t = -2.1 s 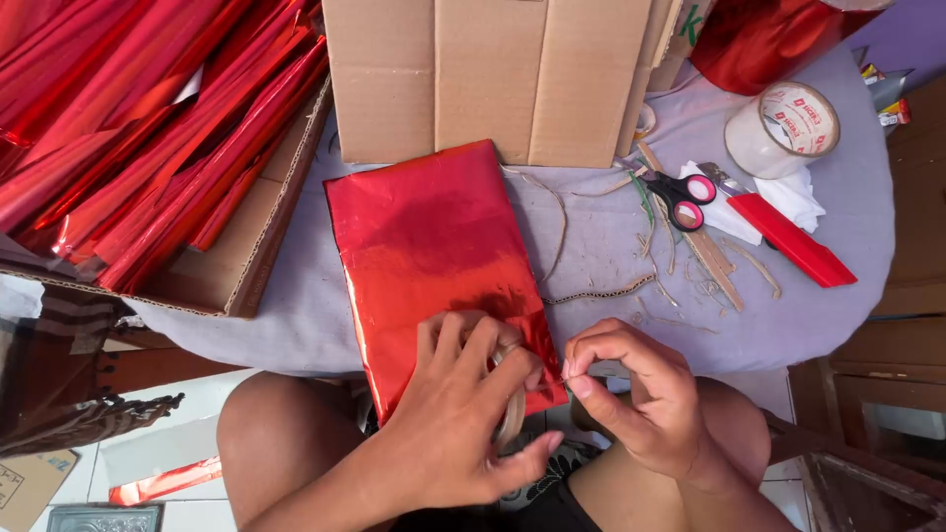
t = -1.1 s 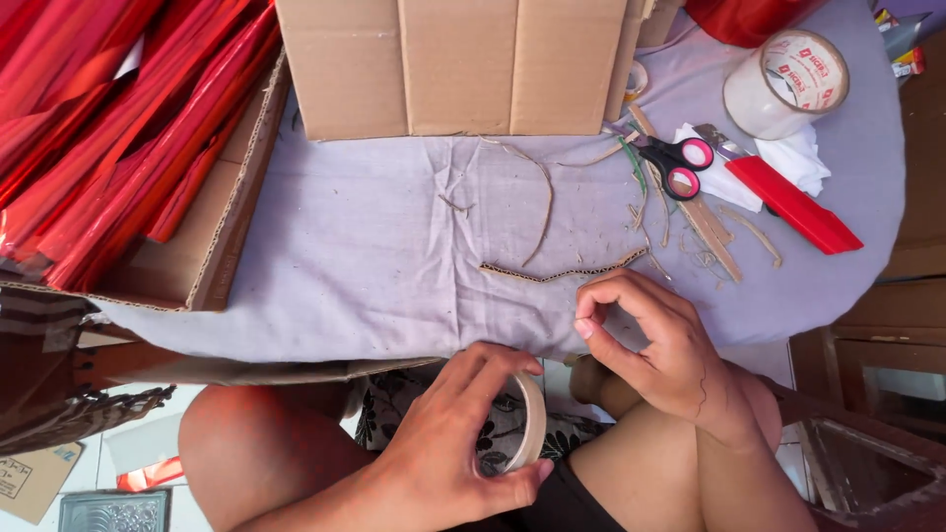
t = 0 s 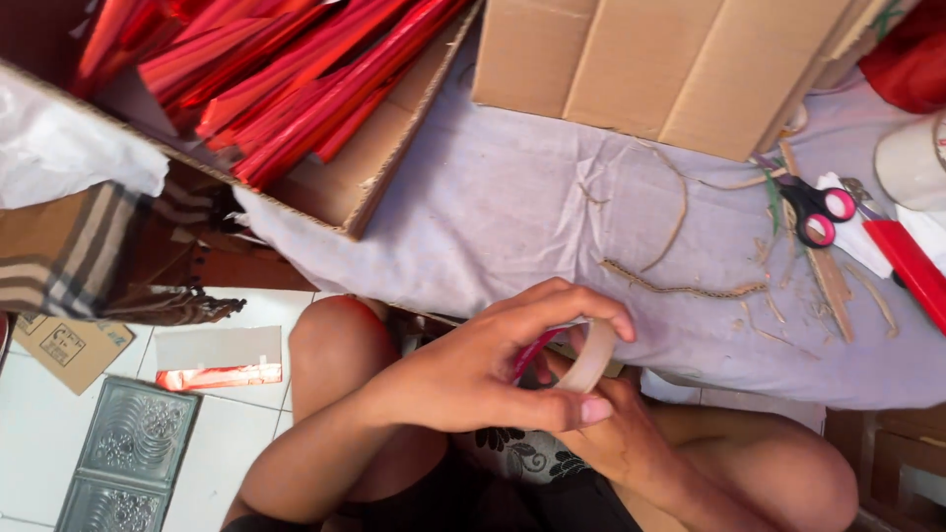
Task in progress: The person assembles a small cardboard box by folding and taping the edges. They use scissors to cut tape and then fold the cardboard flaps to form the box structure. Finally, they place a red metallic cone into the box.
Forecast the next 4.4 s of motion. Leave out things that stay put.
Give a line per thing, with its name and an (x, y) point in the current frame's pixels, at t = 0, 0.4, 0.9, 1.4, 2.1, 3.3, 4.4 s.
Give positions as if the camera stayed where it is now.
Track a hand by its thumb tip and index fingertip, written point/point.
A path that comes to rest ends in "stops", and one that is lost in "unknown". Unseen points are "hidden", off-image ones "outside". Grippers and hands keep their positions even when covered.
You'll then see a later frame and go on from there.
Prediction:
red foil-covered cardboard panel: (432, 316) (390, 329) (622, 84) (668, 25) stops
narrow clear tape roll: (569, 362) (577, 422) outside (569, 396) (622, 416) (542, 424) (541, 425)
black and pink scissors: (807, 205) (807, 205) (807, 205) (807, 205) (807, 205) (807, 205) (709, 357)
left hand: (601, 414)/(630, 344) (596, 488)/(653, 413) outside (605, 459)/(644, 374) (634, 491)/(693, 424) (582, 437)/(570, 383) (583, 434)/(573, 392)
right hand: (538, 436)/(525, 402) (474, 465)/(476, 466) (795, 243)/(778, 290) (800, 145)/(871, 89) (688, 360)/(679, 359) (610, 296)/(628, 264) (695, 394)/(699, 350)

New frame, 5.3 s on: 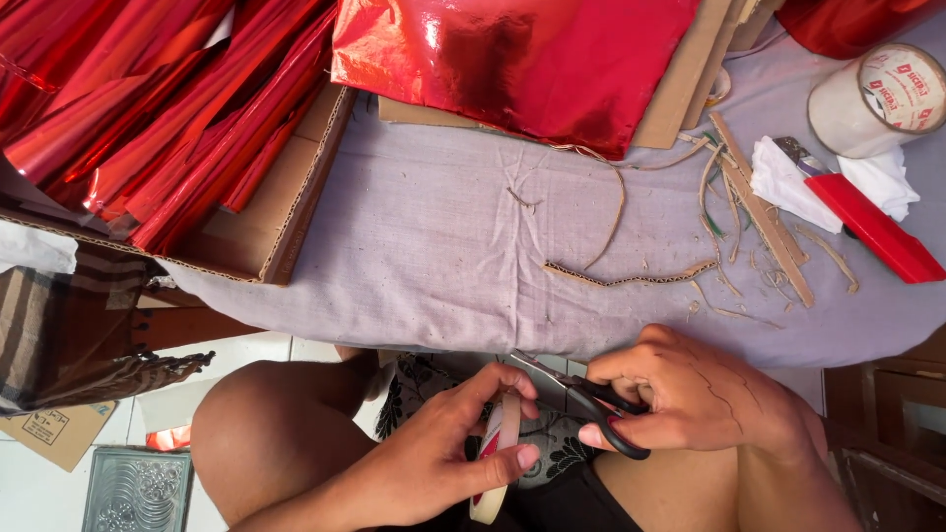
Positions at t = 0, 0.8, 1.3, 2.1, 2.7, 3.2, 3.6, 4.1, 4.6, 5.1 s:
narrow clear tape roll: (495, 455) (485, 450) (470, 463) (459, 441) (455, 441) (455, 451) (454, 454) (446, 450) (441, 451) (473, 469)
black and pink scissors: (584, 396) (549, 309) (536, 375) (494, 327) (540, 342) (576, 394) (542, 396) (527, 390) (535, 364) (546, 389)
left hand: (536, 452)/(533, 406) (525, 445)/(522, 406) (513, 465)/(513, 420) (490, 436)/(474, 399) (483, 423)/(483, 403) (476, 426)/(489, 408) (470, 427)/(488, 413) (465, 418)/(483, 413) (468, 416)/(466, 417) (504, 460)/(507, 438)
right hand: (578, 438)/(648, 415) (552, 319)/(556, 292) (520, 394)/(517, 343) (524, 320)/(473, 306) (528, 382)/(538, 328) (581, 440)/(638, 401) (552, 439)/(603, 394) (526, 426)/(590, 383) (512, 382)/(496, 329) (533, 414)/(526, 371)

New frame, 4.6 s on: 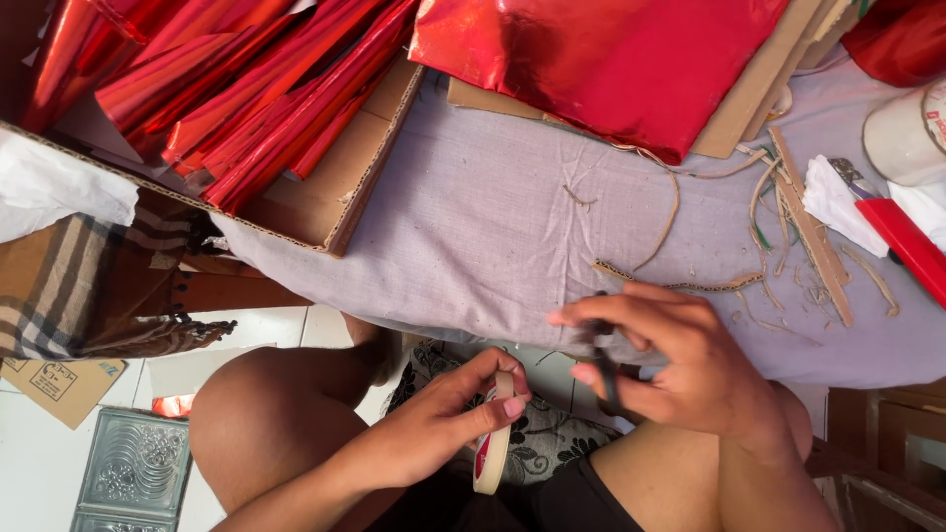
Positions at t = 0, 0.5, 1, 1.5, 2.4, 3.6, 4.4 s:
narrow clear tape roll: (492, 433) (524, 452) (559, 435) (546, 423) (541, 437) (533, 439) (608, 466)
black and pink scissors: (599, 355) (596, 381) (688, 369) (582, 335) (630, 394) (633, 389) (720, 243)
corrugated cardboard strip: (678, 285) (678, 285) (678, 285) (678, 285) (678, 285) (678, 285) (694, 333)
left hand: (523, 401)/(516, 402) (561, 446)/(558, 426) (610, 445)/(566, 410) (582, 428)/(579, 392) (560, 410)/(569, 401) (560, 411)/(564, 407) (643, 510)/(651, 417)
right hand: (572, 371)/(561, 318) (587, 404)/(583, 362) (651, 375)/(674, 363) (630, 313)/(600, 314) (641, 431)/(703, 398) (600, 382)/(590, 337) (766, 290)/(772, 271)

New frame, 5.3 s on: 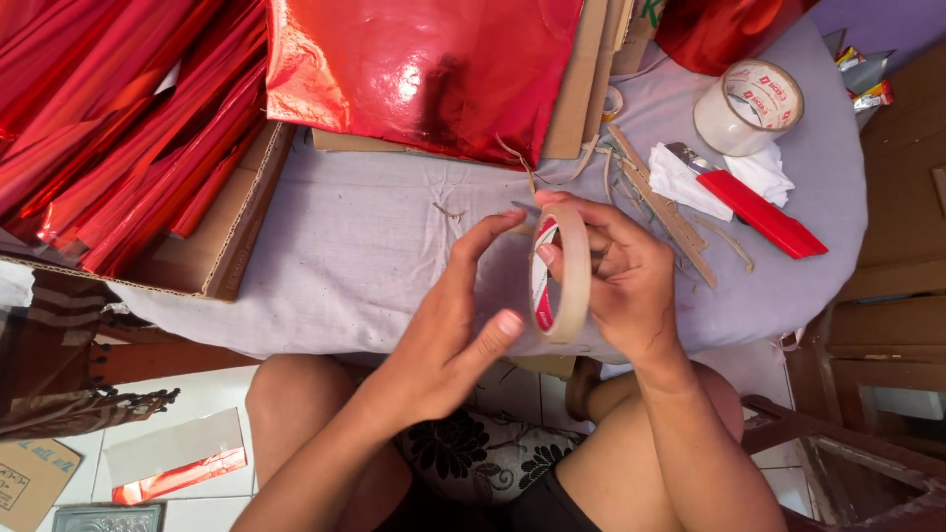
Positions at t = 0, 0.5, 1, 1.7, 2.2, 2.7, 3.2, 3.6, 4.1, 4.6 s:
red foil-covered cardboard panel: (421, 66) (421, 66) (421, 66) (421, 66) (421, 66) (421, 66) (425, 51) (420, 91) (509, 161) (533, 198)
narrow clear tape roll: (560, 273) (711, 191) stops
corrugated cardboard strip: (568, 265) (571, 234) stops
left hand: (516, 321)/(511, 221) (369, 288)/(394, 243) (382, 289)/(406, 255) (432, 314)/(446, 295) (459, 334)/(456, 304) (395, 251)/(397, 215) (419, 131)/(424, 134) (385, 201)/(388, 210) (451, 247)/(438, 266) (371, 232)/(386, 216)
right hand: (543, 252)/(551, 206) (754, 213)/(769, 167) (702, 204)/(704, 191) (510, 318)/(497, 304) (517, 324)/(516, 329) (601, 231)/(598, 203) (605, 252)/(612, 237) (791, 277)/(796, 232) (667, 258)/(842, 220) (727, 215)/outside

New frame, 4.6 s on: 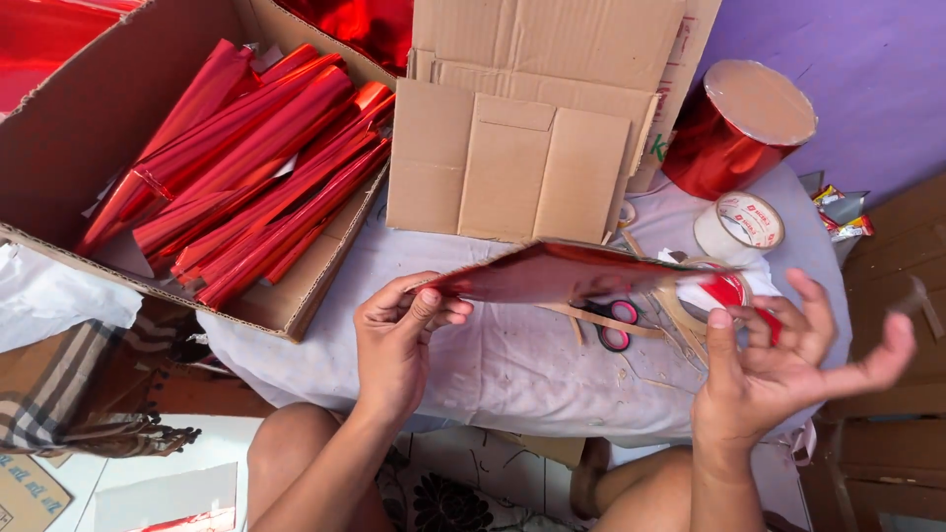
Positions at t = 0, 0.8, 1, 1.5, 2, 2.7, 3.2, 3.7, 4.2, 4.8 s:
red foil-covered cardboard panel: (569, 275) (651, 293) (578, 246) (537, 261) (571, 342) (569, 328) (484, 364) (441, 358) (476, 353) (499, 320)
left hand: (436, 289)/(447, 279) (516, 384)/(533, 323) (518, 374)/(527, 344) (511, 354)/(517, 329) (537, 427)/(503, 344) (555, 334)/(557, 317) (519, 387)/(530, 365) (524, 380)/(518, 356) (509, 376)/(530, 371) (509, 365)/(528, 333)
right hand: (719, 304)/(889, 324) (734, 392)/(887, 399) (703, 349)/(831, 319) (602, 375)/(701, 404) (702, 389)/(793, 423) (696, 376)/(712, 364) (604, 397)/(625, 389) (542, 385)/(587, 379) (560, 367)/(576, 363) (549, 371)/(560, 370)

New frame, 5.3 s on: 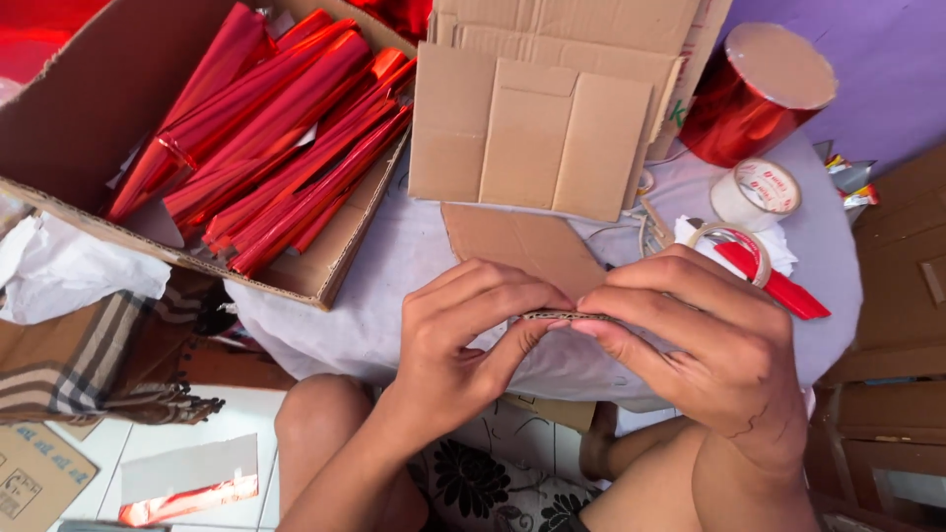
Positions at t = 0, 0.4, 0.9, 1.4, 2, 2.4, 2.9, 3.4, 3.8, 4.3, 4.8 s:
red foil-covered cardboard panel: (540, 266) (544, 262) (517, 267) (516, 267) (525, 273) (535, 269) (550, 276) (545, 270) (540, 274) (544, 271) (535, 272)
left hand: (561, 314)/(565, 307) (524, 298)/(527, 281) (509, 310)/(518, 295) (509, 313)/(518, 295) (511, 318)/(523, 304) (515, 315)/(521, 302) (548, 328)/(545, 314) (536, 324)/(553, 302) (548, 327)/(566, 312) (549, 330)/(562, 291) (545, 322)/(557, 309)
right hand: (584, 314)/(592, 304) (519, 363)/(512, 349) (484, 364)/(474, 347) (501, 357)/(476, 340) (508, 326)/(493, 321) (554, 374)/(557, 372) (623, 294)/(630, 295) (602, 300)/(601, 304) (605, 316)/(611, 328) (591, 303)/(595, 303) (587, 327)/(582, 324)

